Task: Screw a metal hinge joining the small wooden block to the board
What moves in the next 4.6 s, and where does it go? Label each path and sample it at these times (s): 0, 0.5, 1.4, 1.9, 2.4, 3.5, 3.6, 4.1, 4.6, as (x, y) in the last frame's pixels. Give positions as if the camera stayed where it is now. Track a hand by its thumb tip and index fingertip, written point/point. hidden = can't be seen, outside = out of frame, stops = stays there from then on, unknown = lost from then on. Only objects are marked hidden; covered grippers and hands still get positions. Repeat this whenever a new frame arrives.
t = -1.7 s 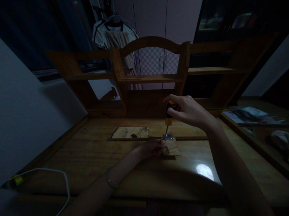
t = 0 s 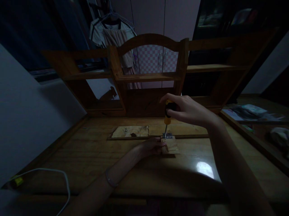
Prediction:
right hand: (169, 111)/(162, 105) (168, 110)/(163, 103) (169, 110)/(164, 102) (170, 110)/(163, 101) (169, 109)/(167, 103) (168, 107)/(162, 98) (168, 106)/(158, 96) (164, 108)/(161, 104) (163, 110)/(159, 106)

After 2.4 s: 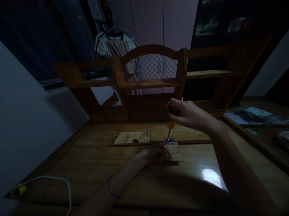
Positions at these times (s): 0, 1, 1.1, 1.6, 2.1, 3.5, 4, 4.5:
yellow and black screwdriver: (171, 122) (170, 122) (169, 122) (168, 123) (167, 124) hidden hidden (249, 166)
right hand: (170, 115)/(168, 110) (170, 114)/(163, 105) (169, 113)/(159, 102) (165, 115)/(163, 110) (164, 116)/(161, 112) unknown

